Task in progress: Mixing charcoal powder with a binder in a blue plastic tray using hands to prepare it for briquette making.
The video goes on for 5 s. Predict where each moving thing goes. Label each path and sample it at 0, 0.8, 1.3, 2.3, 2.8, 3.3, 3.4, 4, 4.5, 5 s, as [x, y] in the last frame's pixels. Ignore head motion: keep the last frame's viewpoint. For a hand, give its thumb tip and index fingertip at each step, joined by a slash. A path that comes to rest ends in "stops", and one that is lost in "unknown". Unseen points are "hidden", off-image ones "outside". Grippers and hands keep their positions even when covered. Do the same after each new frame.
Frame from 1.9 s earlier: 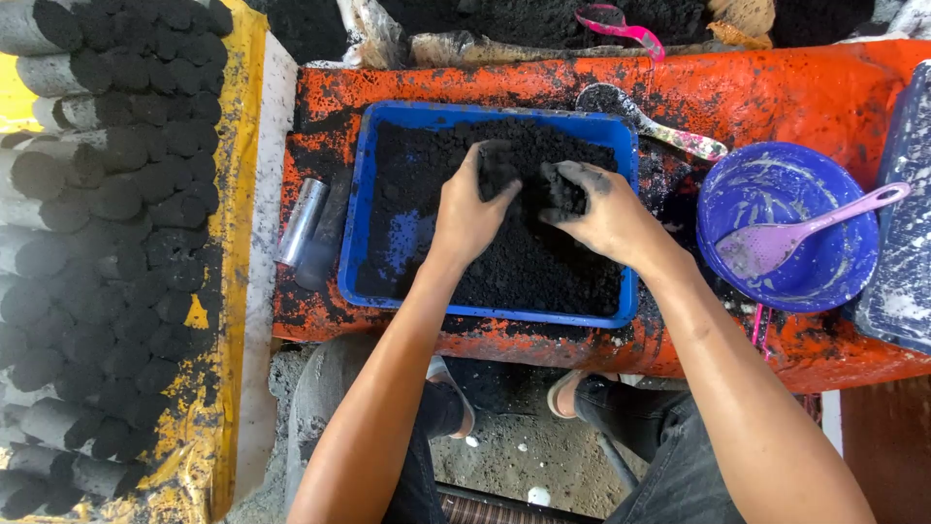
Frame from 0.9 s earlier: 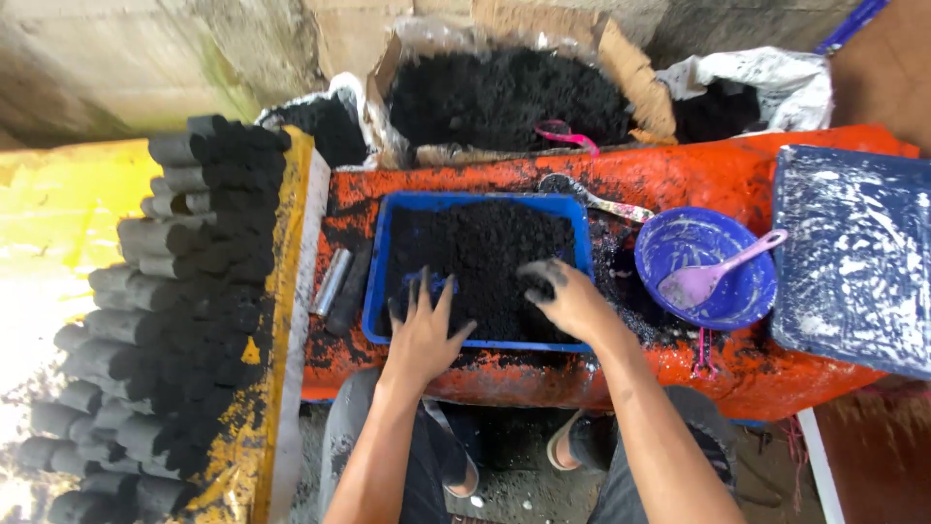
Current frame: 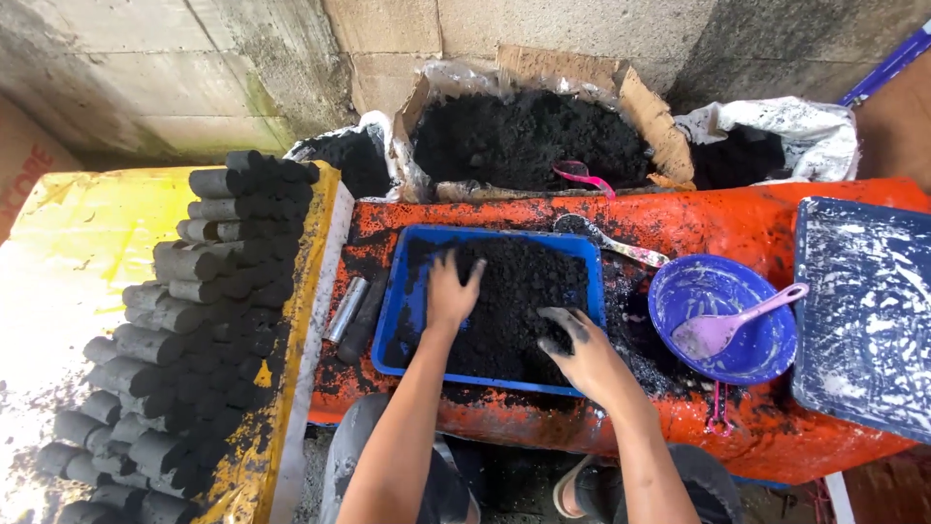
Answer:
black charcoal powder mixture: [512, 303] [527, 305] [531, 305] [523, 307] [522, 307] [525, 306] [520, 305] [516, 298] stops
left hand: [485, 263]/[454, 252] [533, 320]/[531, 283] [516, 300]/[511, 268] [505, 281]/[502, 287] [502, 292]/[504, 290] [501, 317]/[492, 278] [507, 330]/[473, 292] [521, 293]/[499, 270] [498, 281]/[487, 275] [501, 289]/[492, 271]
right hand: [542, 343]/[541, 313] [563, 333]/[563, 322] [563, 333]/[561, 318] [557, 340]/[557, 327] [555, 341]/[556, 327] [557, 346]/[560, 327] [543, 369]/[562, 311] [520, 311]/[524, 289] [529, 300]/[536, 276] [530, 305]/[532, 283]

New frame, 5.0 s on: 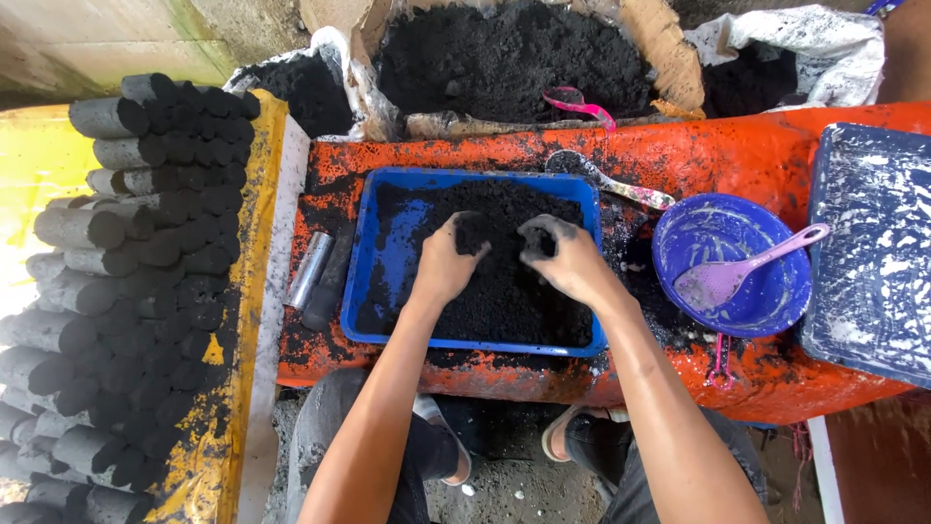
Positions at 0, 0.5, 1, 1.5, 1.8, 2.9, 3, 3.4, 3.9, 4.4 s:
left hand: [488, 241]/[476, 219] [487, 241]/[484, 242] [485, 243]/[475, 237] [522, 263]/[463, 233] [511, 242]/[494, 226] [479, 218]/[485, 254] [479, 219]/[480, 237] [476, 225]/[464, 261] [538, 255]/[500, 220] [486, 220]/[478, 212]
right hand: [522, 259]/[523, 233] [530, 238]/[538, 251] [524, 253]/[530, 265] [497, 340]/[527, 252] [498, 276]/[517, 228] [516, 224]/[516, 223] [520, 224]/[523, 239] [519, 266]/[523, 219] [505, 266]/[508, 235] [525, 234]/[531, 206]

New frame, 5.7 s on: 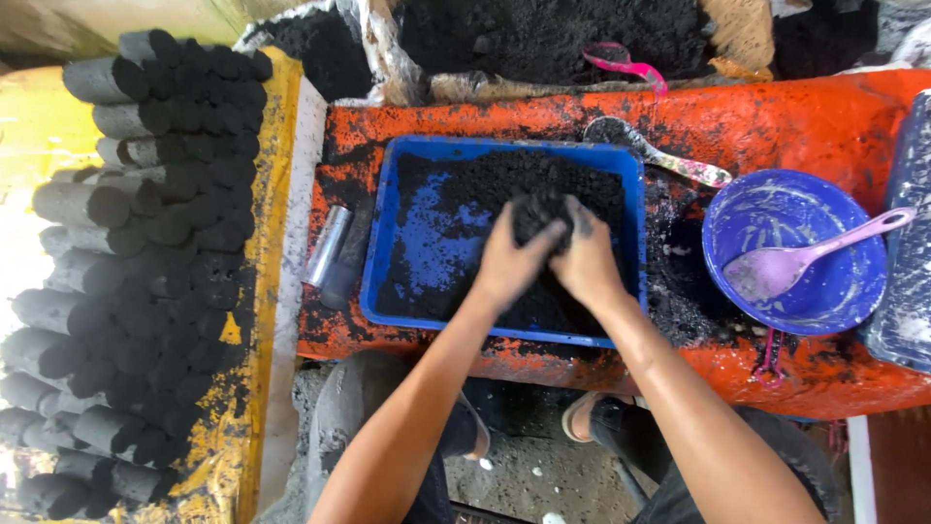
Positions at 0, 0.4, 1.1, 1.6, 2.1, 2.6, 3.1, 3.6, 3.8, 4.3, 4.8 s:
left hand: [563, 227]/[542, 206] [518, 200]/[503, 191] [508, 200]/[497, 232] [503, 210]/[494, 210] [512, 216]/[498, 219] [570, 247]/[519, 202] [531, 206]/[509, 187] [516, 181]/[504, 177] [514, 181]/[511, 184] [507, 182]/[516, 215] [514, 198]/[507, 228]
right hand: [548, 240]/[547, 217] [556, 229]/[567, 185] [562, 216]/[578, 244] [571, 224]/[572, 226] [562, 231]/[565, 229] [523, 268]/[562, 197] [534, 226]/[574, 176] [546, 208]/[589, 178] [554, 202]/[568, 188] [567, 186]/[567, 205] [533, 233]/[557, 205]

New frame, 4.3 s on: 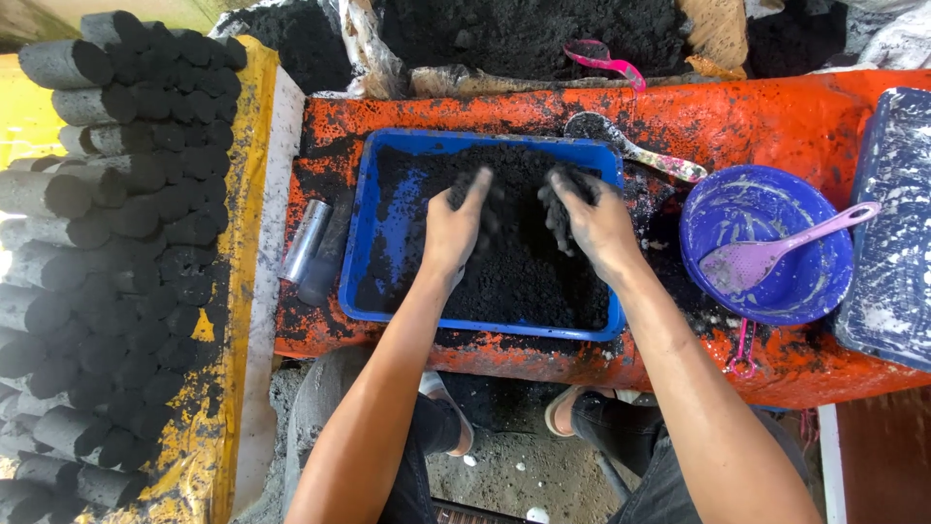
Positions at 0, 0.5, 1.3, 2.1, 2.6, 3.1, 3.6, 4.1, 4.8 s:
left hand: [490, 172]/[500, 206] [497, 189]/[491, 220] [505, 195]/[486, 182] [498, 196]/[487, 188] [491, 167]/[500, 174] [510, 233]/[501, 209] [512, 260]/[466, 205] [481, 229]/[480, 210] [479, 240]/[475, 212]
right hand: [551, 176]/[550, 196] [517, 224]/[540, 196] [512, 222]/[547, 184] [525, 207]/[540, 167] [503, 225]/[511, 204] [542, 221]/[544, 224] [508, 207]/[535, 133] [522, 209]/[513, 203] [539, 202]/[542, 201]

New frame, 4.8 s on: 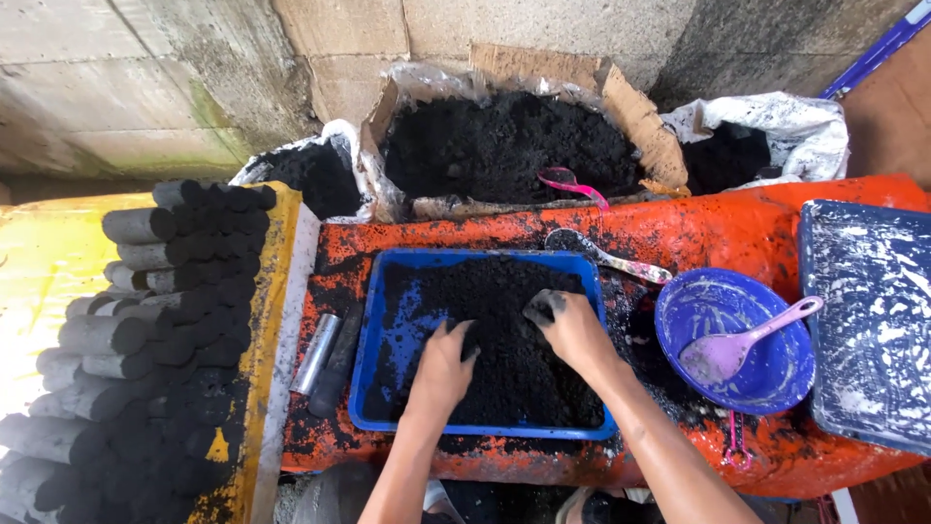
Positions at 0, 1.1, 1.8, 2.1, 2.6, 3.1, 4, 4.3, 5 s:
left hand: [475, 350]/[470, 325] [479, 338]/[465, 321] [481, 358]/[476, 321] [477, 338]/[466, 327] [475, 326]/[439, 299] [519, 334]/[490, 301] [473, 312]/[475, 313] [481, 314]/[480, 312] [488, 327]/[450, 301]
right hand: [526, 315]/[528, 313] [539, 337]/[545, 335] [513, 352]/[514, 349] [530, 336]/[531, 308] [530, 376]/[522, 308] [498, 351]/[503, 303] [526, 317]/[532, 306] [527, 319]/[526, 301] [534, 424]/[540, 317]

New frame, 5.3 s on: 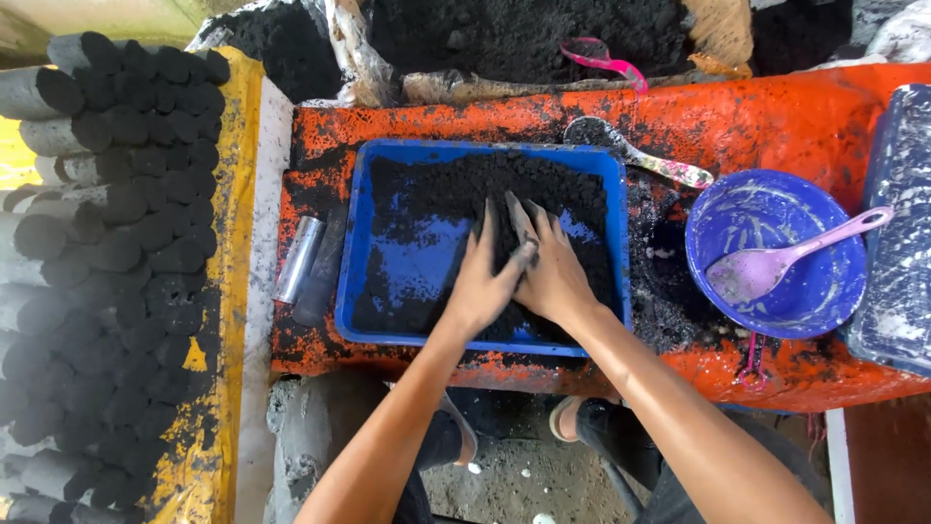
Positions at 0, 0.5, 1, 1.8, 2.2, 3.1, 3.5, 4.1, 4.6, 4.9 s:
black charcoal powder mixture: [506, 230] [501, 247] [504, 249] [504, 248] [506, 251] [504, 234] [503, 246] [504, 247] [502, 248] [498, 238]
left hand: [538, 242]/[491, 198] [460, 204]/[447, 208] [480, 217]/[462, 209] [469, 218]/[467, 210] [475, 216]/[477, 259] [508, 218]/[472, 198] [484, 214]/[474, 206] [478, 210]/[479, 249] [493, 243]/[470, 220] [449, 232]/[434, 207]
right hand: [500, 269]/[512, 200] [532, 237]/[541, 201] [535, 222]/[550, 198] [533, 240]/[539, 226] [545, 232]/[558, 249] [516, 245]/[519, 204] [534, 224]/[538, 204] [532, 235]/[532, 209] [532, 250]/[532, 227] [493, 316]/[485, 306]

